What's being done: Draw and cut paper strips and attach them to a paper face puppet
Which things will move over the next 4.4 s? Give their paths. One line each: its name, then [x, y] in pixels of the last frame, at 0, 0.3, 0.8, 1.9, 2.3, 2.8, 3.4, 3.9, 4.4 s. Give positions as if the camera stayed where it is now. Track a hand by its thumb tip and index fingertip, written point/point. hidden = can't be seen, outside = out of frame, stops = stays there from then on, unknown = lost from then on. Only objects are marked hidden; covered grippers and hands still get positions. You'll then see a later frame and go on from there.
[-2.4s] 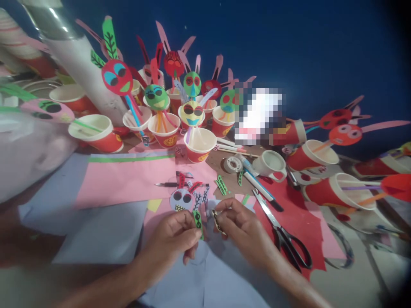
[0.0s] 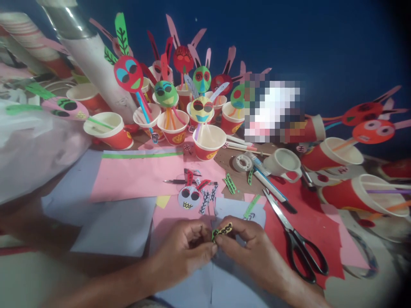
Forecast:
green paper strip with black pattern: [215, 234] [210, 229] [206, 221] [217, 246] [214, 238] [211, 229] [203, 234] stops
yellow paper strip with black pattern: [225, 228] [257, 201] [237, 206] [237, 206] hidden hidden hidden hidden hidden
pale blue paper strip with black chevrons: [250, 217] [250, 217] [250, 217] [233, 216] [215, 211] [198, 218] [183, 209] [190, 213] [193, 213]
pale blue paper strip with black pattern: [213, 192] [213, 192] [213, 192] [213, 192] [213, 192] [213, 192] [213, 192] [214, 197] [216, 207]
left hand: [218, 246]/[209, 252] [214, 242]/[204, 243] [210, 232]/[200, 238] [214, 260]/[214, 258] [215, 236]/[217, 228] [200, 219]/[199, 227] [189, 212]/[188, 221] [195, 216]/[193, 225] [198, 219]/[191, 224]
right hand: [219, 238]/[218, 248] [245, 206]/[241, 209] [262, 193]/[258, 195] [245, 216]/[249, 224] [223, 217]/[227, 218] [220, 221]/[219, 225] [216, 188]/[219, 192] [217, 187]/[223, 198] [214, 196]/[221, 205]

